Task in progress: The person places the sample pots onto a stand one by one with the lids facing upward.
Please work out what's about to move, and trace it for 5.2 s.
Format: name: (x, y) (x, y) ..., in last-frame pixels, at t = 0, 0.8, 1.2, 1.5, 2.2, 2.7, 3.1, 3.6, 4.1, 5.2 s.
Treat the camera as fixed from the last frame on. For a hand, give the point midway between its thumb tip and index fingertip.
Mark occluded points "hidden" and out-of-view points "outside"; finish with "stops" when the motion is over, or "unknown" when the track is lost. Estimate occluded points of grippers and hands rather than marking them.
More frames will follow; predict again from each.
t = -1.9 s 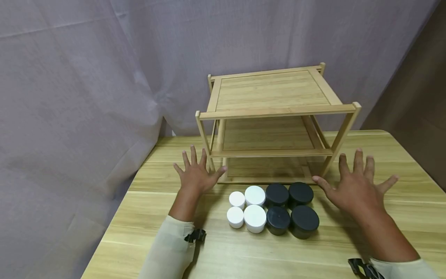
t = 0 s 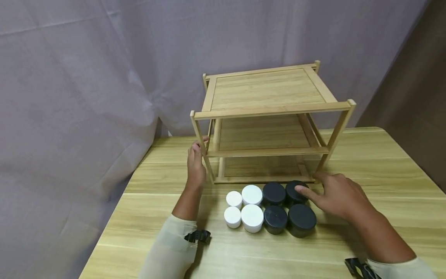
large black lidded pot: (296, 193) (296, 193) (296, 193) (296, 193) (296, 193) (298, 193) (299, 191) (302, 187) (306, 182) (307, 177)
right hand: (311, 181) (307, 187) (305, 189) (304, 190) (304, 189) (304, 189) (306, 189) (309, 184) (313, 178) (315, 172)

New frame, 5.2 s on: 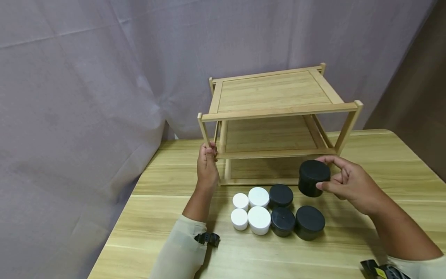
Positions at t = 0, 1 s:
large black lidded pot: (314, 178) (312, 158)
right hand: (322, 174) (321, 150)

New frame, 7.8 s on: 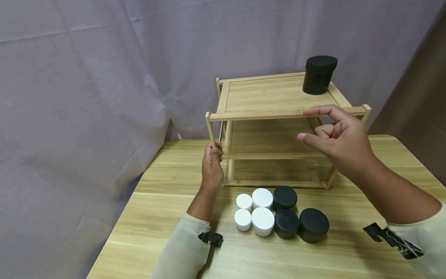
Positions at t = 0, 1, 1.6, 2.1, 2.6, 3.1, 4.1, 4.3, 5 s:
large black lidded pot: (314, 225) (314, 225) (314, 225) (314, 225) (314, 225) (314, 225) (314, 223) (315, 221) (315, 202)
right hand: (308, 125) (318, 173) (324, 196) (322, 208) (323, 214) (323, 219) (323, 219) (323, 216) (322, 198)

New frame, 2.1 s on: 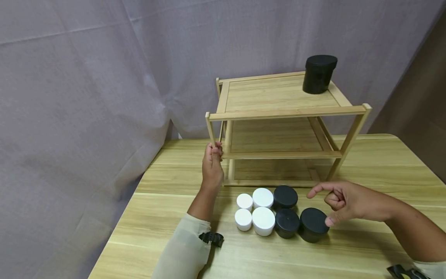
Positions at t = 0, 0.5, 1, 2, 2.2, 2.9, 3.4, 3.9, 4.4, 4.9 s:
large black lidded pot: (314, 225) (314, 225) (314, 225) (315, 222) (315, 220) (316, 201) (314, 192) (315, 180) (315, 175) (317, 171)
right hand: (323, 207) (323, 213) (323, 219) (323, 219) (324, 216) (322, 197) (321, 186) (325, 176) (324, 169) (326, 165)

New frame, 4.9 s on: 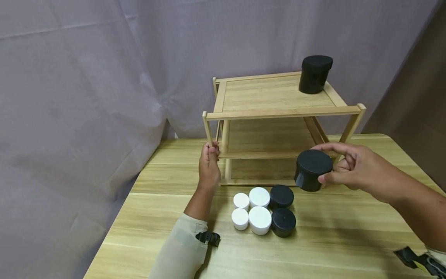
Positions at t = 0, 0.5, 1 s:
large black lidded pot: (313, 170) (319, 155) (326, 132)
right hand: (321, 164) (328, 145) (338, 119)

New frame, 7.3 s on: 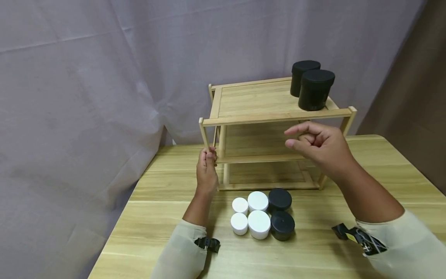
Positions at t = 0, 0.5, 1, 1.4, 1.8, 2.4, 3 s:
right hand: (293, 139) (290, 167) (287, 178) (291, 185) (292, 190) (290, 195) (288, 199)

